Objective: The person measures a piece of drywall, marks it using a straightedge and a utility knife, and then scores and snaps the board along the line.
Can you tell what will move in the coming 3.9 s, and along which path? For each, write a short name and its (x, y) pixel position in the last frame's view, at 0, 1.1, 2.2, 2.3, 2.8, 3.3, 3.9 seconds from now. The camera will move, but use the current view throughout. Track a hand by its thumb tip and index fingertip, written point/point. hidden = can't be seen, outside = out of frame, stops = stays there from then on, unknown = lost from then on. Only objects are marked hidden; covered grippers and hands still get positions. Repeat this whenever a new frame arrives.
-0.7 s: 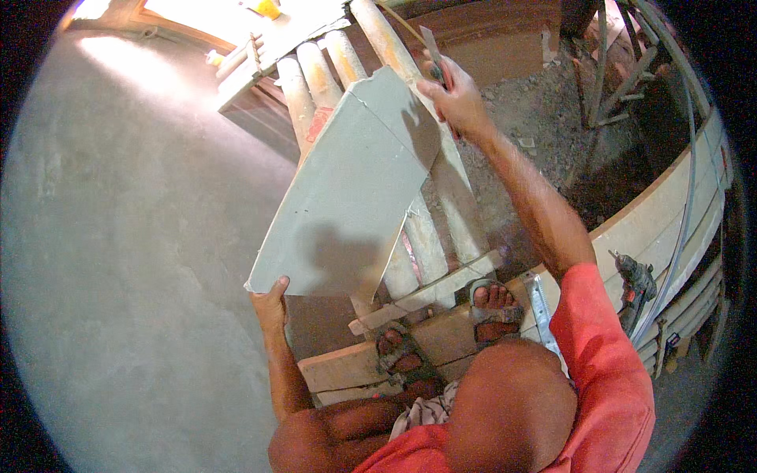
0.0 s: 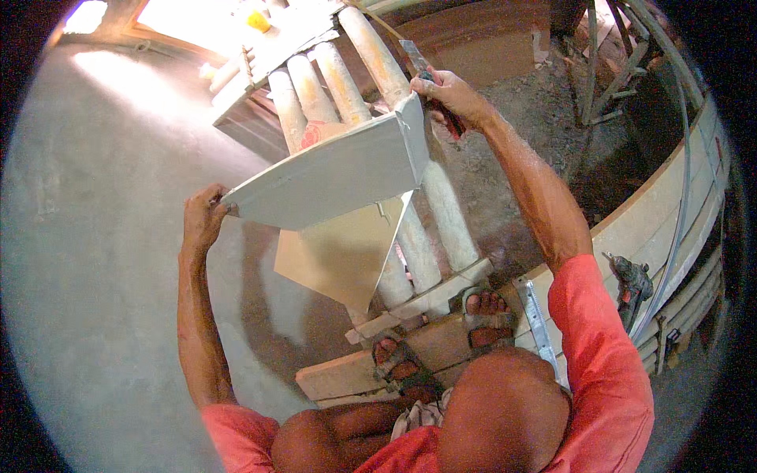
grey drywall board: (325, 177) (305, 191) (314, 199) (316, 200) (316, 205) (326, 197) (359, 192)
red utility knife: (434, 92) (416, 148) (418, 150) (423, 155) (421, 171) (424, 190) (433, 188)
left hand: (230, 207)/(227, 196) (389, 137)/(379, 127) (395, 147)/(391, 135) (396, 149)/(392, 138) (389, 146)/(384, 133) (386, 144)/(381, 130) (385, 165)/(383, 142)
right hand: (411, 84)/(420, 96) (428, 170)/(437, 160) (437, 170)/(440, 161) (439, 172)/(442, 164) (435, 186)/(437, 173) (437, 205)/(439, 197) (439, 199)/(445, 196)

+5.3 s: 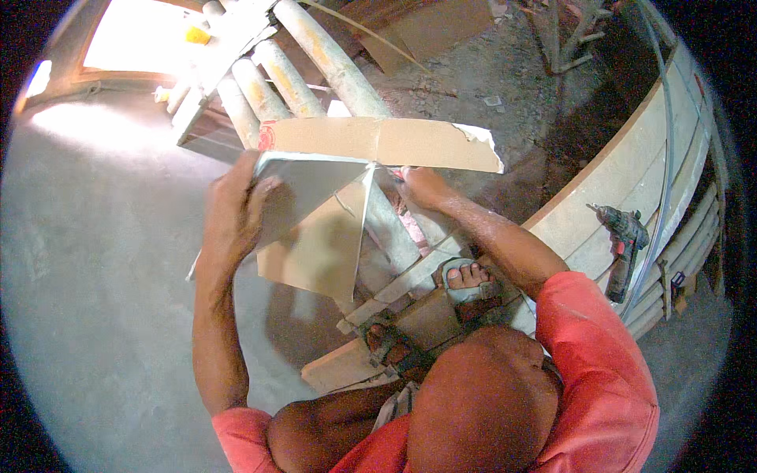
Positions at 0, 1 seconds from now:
grey drywall board: (290, 199) (208, 278)
red utility knife: (399, 174) (243, 191)
left hand: (272, 180)/(264, 160) (121, 304)/(119, 287)
right hand: (401, 182)/(407, 179) (234, 208)/(224, 188)

